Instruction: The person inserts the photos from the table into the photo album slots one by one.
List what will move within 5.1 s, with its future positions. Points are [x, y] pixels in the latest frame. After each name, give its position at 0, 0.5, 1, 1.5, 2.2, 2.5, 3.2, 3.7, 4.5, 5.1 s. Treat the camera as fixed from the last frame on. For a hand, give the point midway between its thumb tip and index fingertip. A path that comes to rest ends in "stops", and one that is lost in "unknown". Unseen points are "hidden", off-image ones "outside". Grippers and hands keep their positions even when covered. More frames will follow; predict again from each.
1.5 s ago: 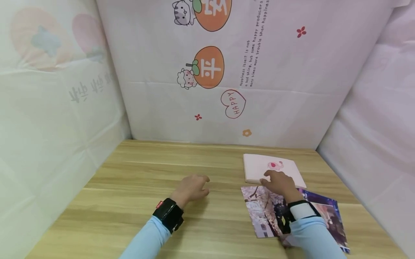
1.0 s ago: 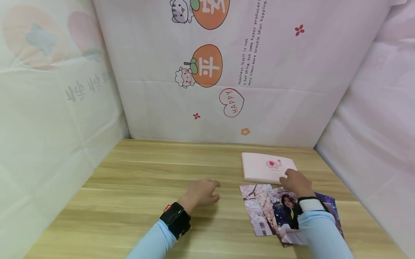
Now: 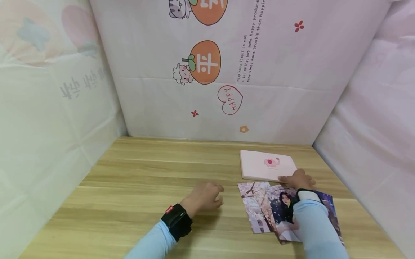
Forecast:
pink photo album with elephant cover: [270, 166] [271, 166] [271, 166] [271, 166] [273, 165] [272, 163] [251, 159] [233, 178] [216, 198] [214, 198]
left hand: [226, 196] [224, 197] [223, 196] [222, 196] [222, 196] [221, 192] [204, 184] [179, 191] [173, 194] [175, 198]
right hand: [293, 178] [298, 178] [299, 177] [299, 177] [300, 173] [298, 169] [280, 169] [265, 188] [245, 206] [248, 213]

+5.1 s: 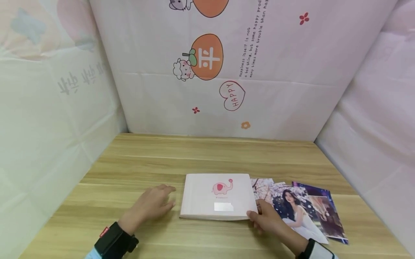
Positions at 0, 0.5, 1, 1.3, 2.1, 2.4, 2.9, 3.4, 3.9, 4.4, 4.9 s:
left hand: [179, 196] [178, 195] [181, 194] [194, 203] [202, 210] [202, 209] [203, 207] [204, 200] [213, 192] [224, 176] [213, 172]
right hand: [253, 211] [252, 213] [251, 203] [256, 209] [262, 219] unknown

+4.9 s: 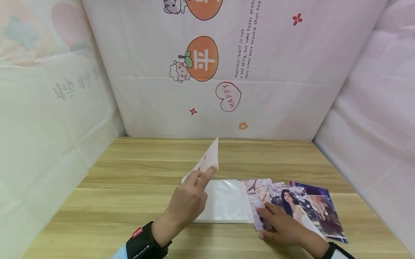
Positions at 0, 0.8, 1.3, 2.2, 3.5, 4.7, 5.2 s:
pink photo album with elephant cover: [214, 198] [202, 197] [196, 197] [198, 198] [202, 201] [194, 198] [194, 198]
left hand: [210, 178] [151, 162] [126, 170] [128, 200] [139, 210] stops

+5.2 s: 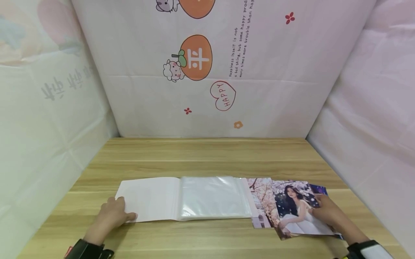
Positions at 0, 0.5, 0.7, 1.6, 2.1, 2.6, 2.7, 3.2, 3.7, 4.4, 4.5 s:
photo of woman in white dress: [297, 209] [299, 206] [294, 201] [239, 201] [236, 202] [226, 204] [224, 206] [216, 215] [213, 216] [200, 209] [196, 208]
left hand: [133, 211] [134, 211] [138, 210] [164, 206] [167, 199] [176, 186] [179, 185] [192, 189] [193, 194] [180, 190] [176, 190]

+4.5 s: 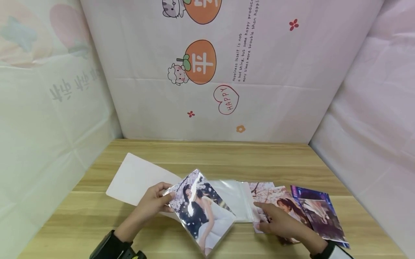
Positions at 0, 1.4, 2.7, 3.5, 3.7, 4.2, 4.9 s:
photo of woman in white dress: [199, 211] [159, 193] [158, 193] [160, 195] [160, 195] [160, 196] [164, 197]
left hand: [179, 192] [136, 193] [132, 195] [134, 198] [134, 197] [133, 197] [135, 199]
right hand: [259, 215] [263, 225] stops

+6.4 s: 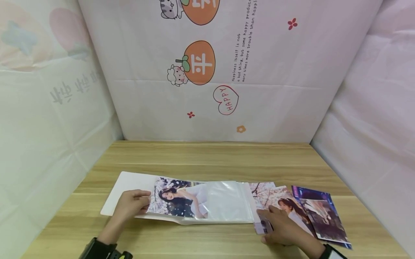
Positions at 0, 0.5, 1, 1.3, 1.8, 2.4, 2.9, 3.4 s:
photo of woman in white dress: [179, 199] [184, 199] [189, 200] [192, 200] [196, 199] [205, 200] [210, 199] [214, 199]
left hand: [154, 198] [159, 197] [164, 197] [167, 198] [172, 199] [180, 200] [186, 201] [191, 201]

